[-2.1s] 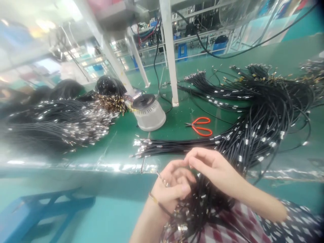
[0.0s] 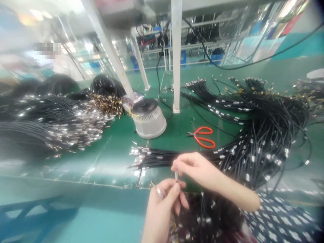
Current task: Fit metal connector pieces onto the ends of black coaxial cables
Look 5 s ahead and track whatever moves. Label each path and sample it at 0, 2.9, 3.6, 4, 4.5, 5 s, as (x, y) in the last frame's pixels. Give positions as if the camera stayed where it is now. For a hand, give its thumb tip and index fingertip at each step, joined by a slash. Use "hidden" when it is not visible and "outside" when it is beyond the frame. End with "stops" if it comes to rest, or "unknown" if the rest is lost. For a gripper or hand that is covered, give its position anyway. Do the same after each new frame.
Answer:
black coaxial cables with metal connector ends: (170, 186) hidden (166, 173) (167, 185) (181, 200) (177, 199)
piece of yellow tape: hidden (128, 111) (139, 87) (200, 178) (213, 198) (212, 199)
right hand: (172, 164)/(177, 175) (133, 114)/(134, 116) (138, 95)/(131, 101) (204, 153)/(192, 190) (207, 170)/(212, 221) (208, 177)/outside

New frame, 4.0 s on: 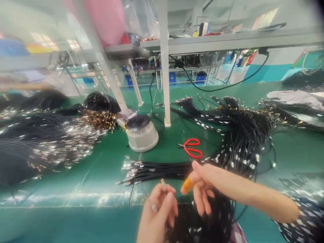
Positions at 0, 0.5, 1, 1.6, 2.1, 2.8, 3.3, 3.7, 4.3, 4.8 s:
black coaxial cables with metal connector ends: (159, 196) (172, 207) (168, 207) (172, 224) (163, 207) (172, 216) (171, 221) (164, 218) (160, 202) (159, 204)
piece of yellow tape: (187, 184) (199, 201) (198, 203) (194, 197) (196, 201) (194, 197) (190, 196) (189, 204) (185, 197) (192, 192)
small piece of yellow tape: hidden hidden hidden hidden hidden hidden hidden (186, 190) (198, 173) (202, 173)
left hand: (174, 190)/(174, 193) (195, 201)/(189, 195) (194, 199)/(191, 198) (189, 206)/(194, 207) (182, 193)/(176, 191) (189, 201)/(193, 203) (186, 205)/(191, 206) (183, 203)/(184, 203) (182, 190)/(179, 195) (181, 188)/(175, 182)
right hand: (189, 161)/(182, 198) (192, 176)/(200, 225) (193, 182)/(226, 241) (194, 171)/(193, 220) (197, 169)/(191, 218) (197, 178)/outside (199, 169)/(186, 206) (199, 172)/(182, 196) (192, 200)/(192, 175) (193, 192)/(196, 179)

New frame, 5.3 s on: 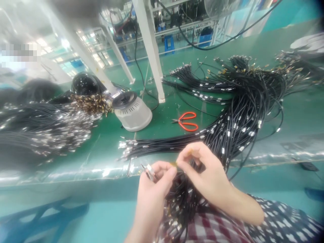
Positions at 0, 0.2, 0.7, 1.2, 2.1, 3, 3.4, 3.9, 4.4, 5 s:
black coaxial cables with metal connector ends: (150, 174) (148, 174) (147, 172) (148, 172) (146, 175) (151, 178) (156, 181) (156, 182) (151, 172) (157, 175)
piece of yellow tape: (175, 165) (173, 164) (173, 164) (176, 167) (172, 162) (176, 164) (180, 156) (185, 159) (189, 162) (186, 169)
small piece of yellow tape: (190, 153) (189, 152) (188, 146) (188, 162) (177, 148) (182, 141) (179, 145) (188, 141) (196, 137) (190, 156)
left hand: (175, 166)/(172, 173) (173, 165)/(169, 177) (171, 164)/(169, 175) (173, 165)/(170, 177) (169, 163)/(171, 166) (177, 169)/(175, 172) (183, 175)/(182, 180) (184, 176)/(182, 182) (175, 165)/(177, 170) (183, 168)/(180, 172)
right hand: (179, 161)/(182, 157) (178, 161)/(180, 158) (177, 165)/(183, 152) (180, 162)/(180, 165) (175, 165)/(185, 147) (178, 169)/(178, 149) (185, 178)/(181, 155) (209, 172)/(191, 144) (191, 162)/(193, 149) (189, 167)/(192, 156)

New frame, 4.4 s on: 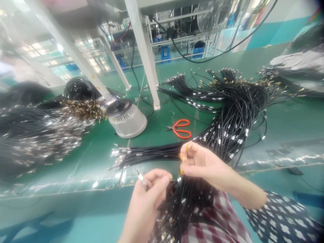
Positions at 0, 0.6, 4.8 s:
black coaxial cables with metal connector ends: (144, 182) (150, 185) hidden
piece of yellow tape: (182, 171) (178, 179) (161, 168)
small piece of yellow tape: (189, 146) (183, 165) hidden
left hand: (168, 174)/(170, 179) (176, 177)/(173, 181) unknown
right hand: (183, 172)/(186, 158) (181, 176)/(184, 166) (171, 135)/(163, 160)

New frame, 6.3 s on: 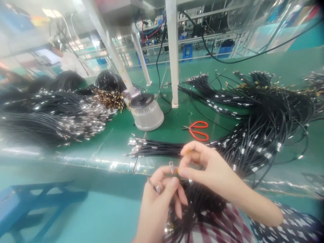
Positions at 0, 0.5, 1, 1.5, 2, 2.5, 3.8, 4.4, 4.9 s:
left hand: (178, 174)/(179, 174) (178, 175)/(172, 161) (179, 176)/(174, 162) (179, 174)/(174, 162) (171, 168)/(174, 164) (176, 174)/(171, 184) (176, 174)/(177, 181) (175, 171)/(175, 186) (177, 171)/(175, 182)
right hand: (178, 172)/(182, 157) (178, 171)/(182, 156) (177, 170)/(181, 157) (179, 171)/(181, 158) (177, 171)/(180, 159) (177, 168)/(182, 157) (172, 170)/(186, 162) (171, 168)/(179, 157) (175, 157)/(179, 154)

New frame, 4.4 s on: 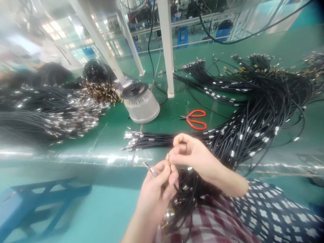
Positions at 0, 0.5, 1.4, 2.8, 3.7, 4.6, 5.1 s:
black coaxial cables with metal connector ends: (162, 169) (164, 167) (166, 184) (179, 169) (171, 165) (165, 163) (172, 169)
small piece of yellow tape: (179, 141) (180, 138) (165, 144) (186, 133) (190, 170) (183, 157) (178, 165)
left hand: (172, 161)/(174, 176) (174, 162)/(173, 172) (185, 180)/(183, 180) (173, 161)/(181, 168) (186, 169)/(182, 165) (174, 162)/(170, 155) (179, 168)/(172, 154)
right hand: (168, 159)/(177, 147) (172, 147)/(176, 144) (165, 152)/(169, 143) (177, 151)/(182, 140) (183, 159)/(196, 181) (182, 157)/(188, 149) (179, 166)/(183, 150)

